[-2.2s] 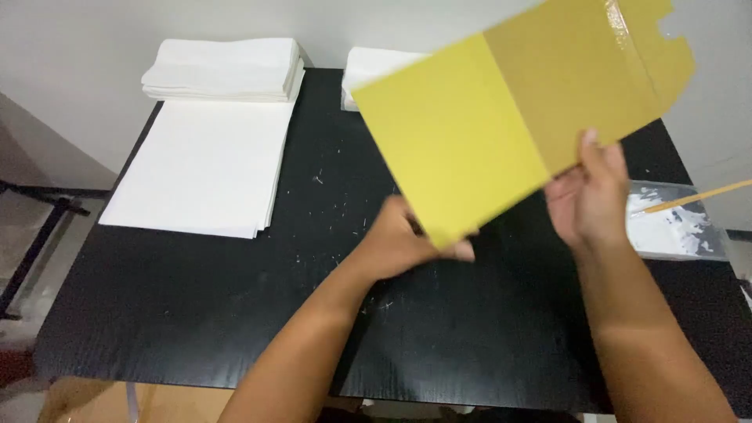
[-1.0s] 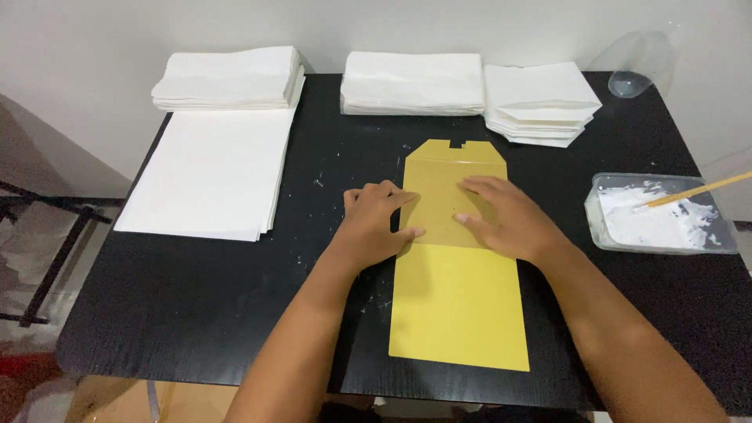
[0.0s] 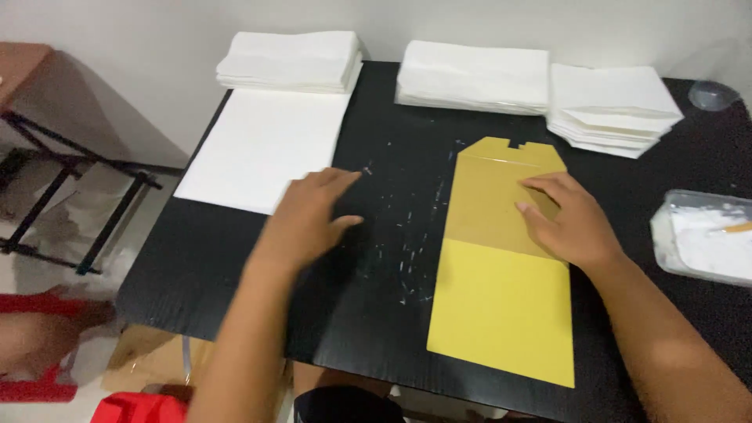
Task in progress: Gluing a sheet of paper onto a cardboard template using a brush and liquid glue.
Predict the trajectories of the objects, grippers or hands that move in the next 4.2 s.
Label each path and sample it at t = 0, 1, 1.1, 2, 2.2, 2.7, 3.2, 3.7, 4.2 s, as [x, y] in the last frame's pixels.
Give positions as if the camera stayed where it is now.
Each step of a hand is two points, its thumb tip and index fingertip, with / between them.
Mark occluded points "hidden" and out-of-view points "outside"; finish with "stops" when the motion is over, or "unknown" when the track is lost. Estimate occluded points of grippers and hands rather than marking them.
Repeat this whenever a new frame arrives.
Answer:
white paper sheet: [268, 147] [263, 143] [261, 141] [250, 138] [252, 139] [250, 131] [195, 118] [218, 129] [256, 208]
left hand: [356, 221]/[360, 175] [263, 187]/[279, 165] [265, 181]/[283, 162] [277, 196]/[286, 174] [280, 196]/[288, 180] [247, 183]/[264, 156] [133, 146]/[153, 144] [146, 150]/[155, 153] [214, 173]/[214, 176]
right hand: [525, 201]/[522, 182] [521, 207]/[521, 185] [521, 207]/[520, 184] [322, 98]/[312, 71] [326, 92]/[308, 86] [338, 62]/[317, 73] [341, 68]/[310, 75] [300, 88]/[298, 93] [334, 278]/[319, 195]

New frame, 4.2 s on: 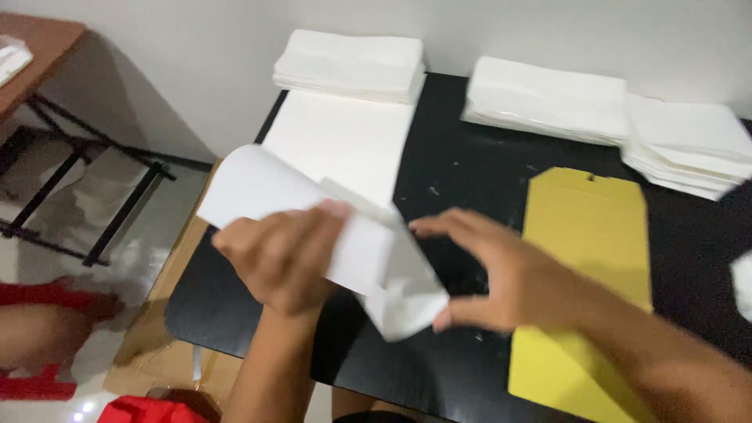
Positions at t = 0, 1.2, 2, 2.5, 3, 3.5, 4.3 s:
white paper sheet: [364, 247] outside [626, 373] [628, 380] [612, 372] [578, 413] outside
white paper sheet: hidden hidden hidden hidden hidden [573, 316] [497, 352]
left hand: [329, 208]/[335, 214] outside/[598, 392] [519, 354]/[495, 327] [532, 346]/[518, 322] [514, 330]/[508, 323] [467, 290]/[465, 292] [460, 220]/[471, 213]
right hand: [436, 328]/[412, 231] outside/[738, 420] [736, 402]/[713, 390] [746, 389]/[722, 391] [720, 387]/[727, 389] [741, 387]/[740, 397] outside/[591, 418]

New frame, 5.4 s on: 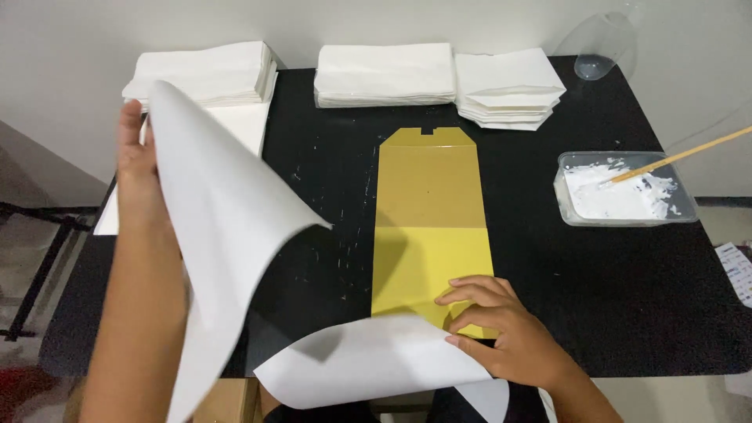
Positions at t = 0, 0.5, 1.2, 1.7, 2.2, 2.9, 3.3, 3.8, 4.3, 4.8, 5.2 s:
white paper sheet: [382, 358] [403, 348] [419, 330] [421, 320] [419, 327] [416, 323] [414, 324] [417, 324] [409, 317] stops
white paper sheet: [229, 223] [176, 150] [193, 172] [162, 137] [169, 203] [177, 199] [180, 205] [194, 187] stops
stack of folded white paper bags: [202, 73] [202, 73] [202, 73] [202, 73] [202, 73] [202, 73] [202, 73] [202, 73] [202, 73] [202, 73] [188, 51]
left hand: [162, 127]/[135, 104] [111, 14]/outside [158, 98]/[172, 71] [92, 101]/[76, 61] [142, 166]/[143, 148] [156, 160]/[139, 148] [225, 154]/[203, 126] [222, 113]/[206, 88] [199, 101]/[213, 90] [202, 105]/[210, 107] [227, 100]/[217, 101]
right hand: [447, 341]/[450, 340] [480, 310]/[480, 309] [504, 292]/[509, 296] [505, 288]/[523, 299] [502, 289]/[510, 297] [502, 290]/[501, 290] [500, 288]/[522, 299] [506, 292]/[506, 293] [501, 294]/[501, 295] [502, 295]/[503, 298] [500, 293]/[503, 302]

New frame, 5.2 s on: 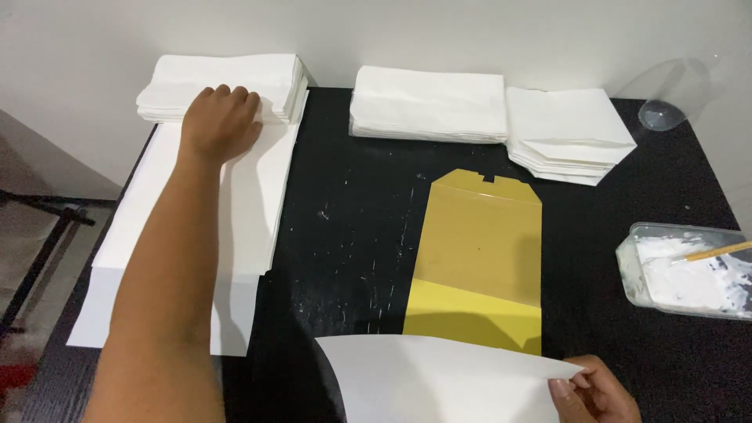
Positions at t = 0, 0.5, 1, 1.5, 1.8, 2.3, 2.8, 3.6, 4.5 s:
white paper sheet: [444, 390] [441, 385] [445, 386] [452, 394] [475, 383] [484, 311] [535, 209] [494, 183] [572, 199]
stack of folded white paper bags: [220, 85] [217, 81] [209, 75] [215, 107] stops
left hand: [249, 117]/[239, 118] [234, 104]/[244, 109] [200, 102]/[222, 101] [261, 152]/[271, 150] [331, 296]/[369, 250] [370, 246]/[371, 214] [368, 213]/[358, 186] [357, 211]/[346, 197] [402, 231]/[398, 209]
right hand: [552, 377]/[556, 388] [551, 378]/[554, 384] [553, 377]/[551, 379] [558, 371]/[564, 374] [582, 367]/[602, 375] outside/[560, 359] [728, 230]/[744, 190] [611, 241]/[621, 212] [721, 238]/[734, 201]

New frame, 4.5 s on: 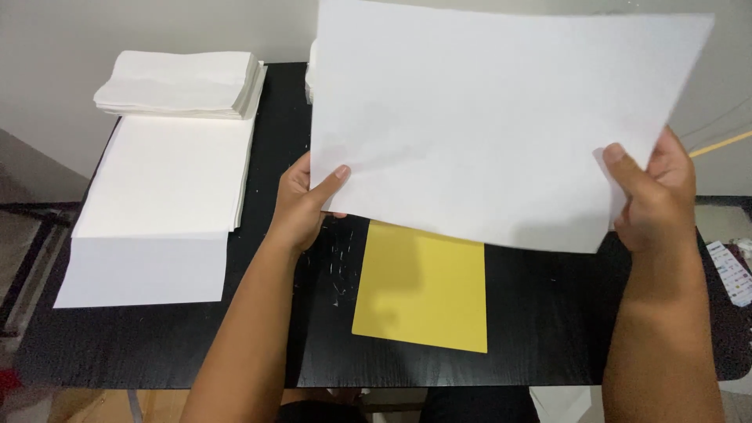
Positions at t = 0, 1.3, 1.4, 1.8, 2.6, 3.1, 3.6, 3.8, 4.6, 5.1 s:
yellow cardboard template: [424, 258] [424, 258] [424, 258] [424, 258] [424, 258] [437, 233] [423, 304] [363, 357] [405, 269] [404, 271]
white paper sheet: [488, 127] [521, 155] [514, 163] [486, 154] [529, 177] [590, 109] [610, 96] [559, 124] [504, 212] [469, 208]
left hand: [346, 169]/[346, 154] [362, 175]/[358, 150] [364, 177]/[356, 149] [338, 166]/[338, 146] [294, 145]/[322, 142] [386, 146]/[380, 146] [373, 169]/[383, 159] [334, 197]/[339, 204] [352, 151]/[361, 153] [361, 170]/[363, 155]
right hand: [610, 148]/[621, 117] [600, 156]/[605, 134] [605, 158]/[613, 137] [598, 159]/[594, 151] [600, 164]/[603, 142] [645, 145]/[658, 115] [629, 140]/[645, 149] [592, 152]/[601, 131] [510, 195]/[532, 135] [462, 210]/[463, 183]

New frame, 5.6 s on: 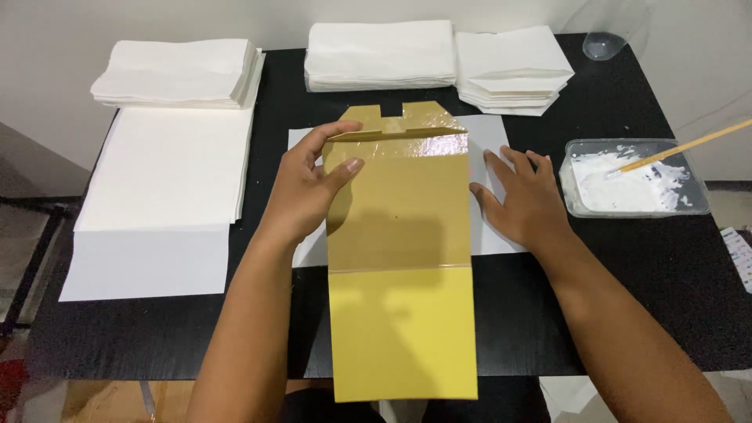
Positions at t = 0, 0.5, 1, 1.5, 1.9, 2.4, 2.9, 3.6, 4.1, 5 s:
yellow cardboard template: [399, 268] [411, 261] [414, 253] stops
white paper sheet: [476, 176] [312, 192] stops
left hand: [356, 162]/[354, 124] [383, 178]/[375, 149] [384, 170]/[368, 150] [385, 172]/[371, 151] [397, 180]/[381, 147] [432, 225]/[409, 171] stops

